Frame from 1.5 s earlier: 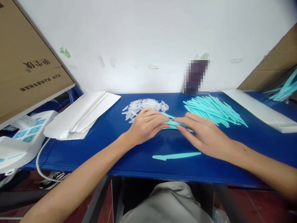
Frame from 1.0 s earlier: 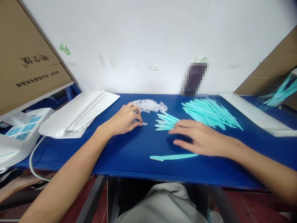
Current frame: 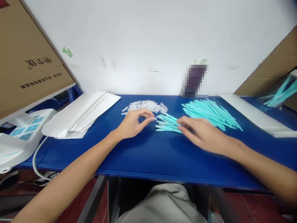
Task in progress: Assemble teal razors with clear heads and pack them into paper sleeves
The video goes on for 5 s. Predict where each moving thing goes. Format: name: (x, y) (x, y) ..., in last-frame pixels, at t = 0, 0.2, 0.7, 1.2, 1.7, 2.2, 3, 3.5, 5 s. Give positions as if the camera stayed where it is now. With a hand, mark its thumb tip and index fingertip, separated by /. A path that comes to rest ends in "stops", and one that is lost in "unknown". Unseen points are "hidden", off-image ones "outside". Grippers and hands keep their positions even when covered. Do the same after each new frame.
bunch of capped teal razors: (170, 125) (170, 125) (169, 124) (171, 127) (171, 132) (165, 130) (191, 111) (195, 112) (179, 110)
white paper sleeve: (72, 114) (72, 114) (72, 114) (72, 114) (74, 113) (76, 103) (65, 74) hidden hidden
left hand: (154, 119)/(154, 118) (155, 119)/(155, 119) (161, 127)/(163, 121) (142, 118)/(143, 109) (105, 102)/(92, 93) (91, 101)/(75, 85) (90, 78)/(62, 51) unknown
right hand: (179, 127)/(178, 130) (180, 125)/(176, 126) (177, 129)/(172, 128) (172, 138)/(168, 120) (180, 140)/(169, 117) (173, 133)/(169, 131) (170, 118)/(179, 123) (172, 122)/(182, 131) (185, 113)/(182, 113)

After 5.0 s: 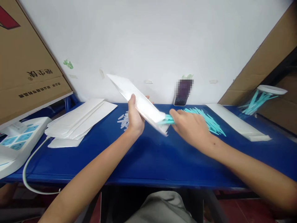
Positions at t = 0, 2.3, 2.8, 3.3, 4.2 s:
white paper sleeve: (138, 103) (214, 131) (230, 124) (239, 120) (234, 121)
left hand: (136, 94)/(146, 96) (194, 124)/(225, 125) (115, 109)/(120, 109) (92, 102)/(92, 106) (148, 120)/(146, 124)
right hand: (176, 121)/(174, 121) (207, 89)/(204, 99) unknown

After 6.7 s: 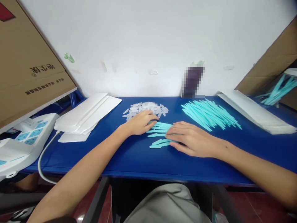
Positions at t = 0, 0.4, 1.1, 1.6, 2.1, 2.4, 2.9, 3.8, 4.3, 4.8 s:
bunch of uncapped teal razors: (161, 133) (160, 133) (162, 136) (168, 137) (168, 137) (168, 137) (168, 137) (164, 140) stops
left hand: (157, 121)/(159, 121) (152, 119)/(158, 121) (152, 119)/(154, 119) (154, 123)/(161, 124) (155, 126)/(162, 126) (154, 121)/(161, 120) (163, 121)/(168, 115) (152, 116)/(154, 109) (154, 120)/(157, 117) (154, 118)/(155, 119)
right hand: (171, 144)/(165, 140) (171, 145)/(163, 140) (171, 139)/(164, 133) (178, 127)/(182, 117) (176, 130)/(178, 115) (176, 129)/(174, 116) (178, 129)/(172, 125) (172, 134)/(165, 129) (180, 126)/(175, 126) (182, 121)/(183, 125)

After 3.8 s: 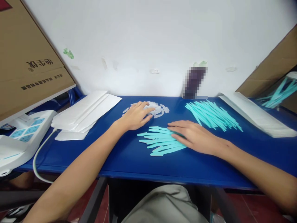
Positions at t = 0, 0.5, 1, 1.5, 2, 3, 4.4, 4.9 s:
clear razor cap: hidden hidden (157, 119) (154, 110) (160, 110) (161, 111) (163, 111) (164, 114)
left hand: (152, 116)/(154, 109) (153, 120)/(157, 118) (154, 118)/(154, 119) (157, 109)/(156, 109) (159, 112)/(158, 112) (162, 113)/(161, 109) (163, 112)/(162, 109) (161, 118)/(164, 114)
right hand: (172, 135)/(165, 129) (180, 126)/(175, 127) (183, 122)/(183, 126) (180, 121)/(180, 124) (181, 119)/(182, 122) (181, 119)/(178, 119) (182, 118)/(181, 121) (179, 120)/(174, 118)

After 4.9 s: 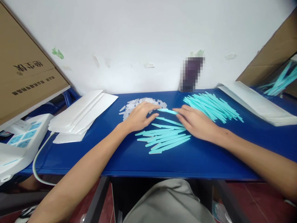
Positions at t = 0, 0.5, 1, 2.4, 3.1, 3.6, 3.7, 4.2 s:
teal razor: hidden hidden hidden hidden (173, 127) (176, 112) (174, 117) (175, 114)
clear razor cap: hidden hidden hidden hidden (153, 118) (153, 110) (152, 106) (153, 108)
left hand: (159, 114)/(161, 109) (153, 118)/(154, 117) (150, 118)/(150, 119) (148, 114)/(151, 110) (150, 117)/(151, 119) (152, 110)/(154, 110) (152, 108)/(153, 110) (154, 104)/(151, 110)
right hand: (177, 115)/(172, 113) (175, 122)/(173, 123) (176, 119)/(181, 122) (177, 120)/(170, 114) (175, 124)/(177, 128) (180, 114)/(180, 116) (179, 115)/(178, 118) (179, 115)/(175, 115)

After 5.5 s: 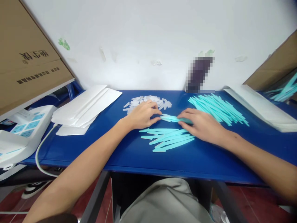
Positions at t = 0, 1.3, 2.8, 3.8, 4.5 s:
teal razor: hidden hidden (164, 130) (166, 131) (178, 110)
left hand: (160, 118)/(160, 116) (147, 111)/(150, 111) (160, 112)/(159, 113) (148, 110)/(153, 111) (153, 109)/(154, 110)
right hand: (180, 121)/(177, 119) (174, 134)/(171, 131) (184, 117)/(178, 115) (177, 129)/(174, 132) (184, 114)/(180, 112)

